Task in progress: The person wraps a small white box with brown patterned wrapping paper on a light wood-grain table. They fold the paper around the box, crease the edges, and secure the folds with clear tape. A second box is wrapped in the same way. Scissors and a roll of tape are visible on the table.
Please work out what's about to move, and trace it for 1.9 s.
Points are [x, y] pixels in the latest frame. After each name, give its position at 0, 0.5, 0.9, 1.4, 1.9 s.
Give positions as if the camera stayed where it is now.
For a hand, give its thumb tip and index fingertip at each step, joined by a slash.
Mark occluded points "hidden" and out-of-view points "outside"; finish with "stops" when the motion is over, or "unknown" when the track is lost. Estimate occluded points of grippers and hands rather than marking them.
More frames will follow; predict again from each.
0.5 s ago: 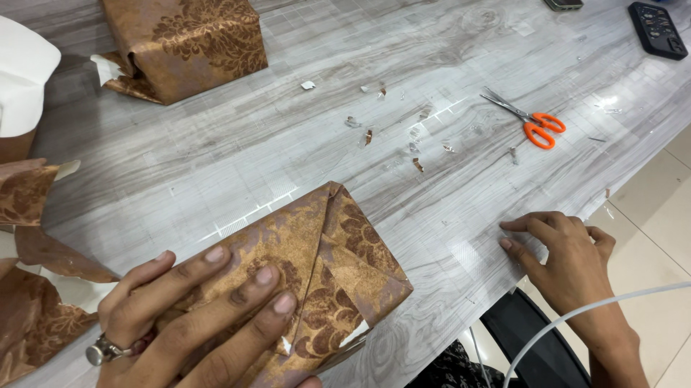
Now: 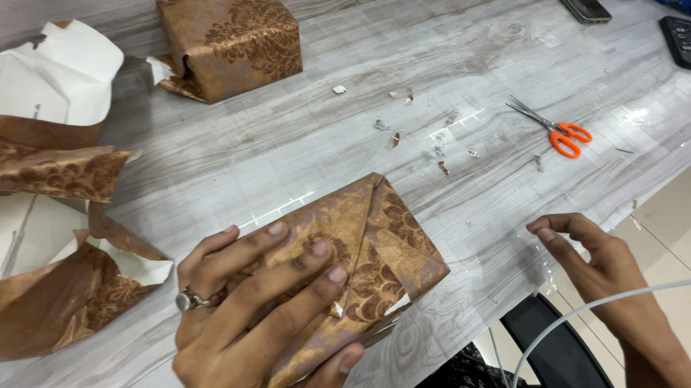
piece of clear tape: [543, 262] [493, 250] [384, 361] [375, 341] [366, 323]
left hand: [369, 338]/[336, 278] [366, 364]/[336, 294] [373, 369]/[337, 299] [377, 370]/[325, 324] [381, 379]/[332, 347]
right hand: [543, 234]/[535, 236] [517, 255]/[505, 236] [412, 369]/[410, 348] [397, 346]/[390, 323] [388, 338]/[383, 309]

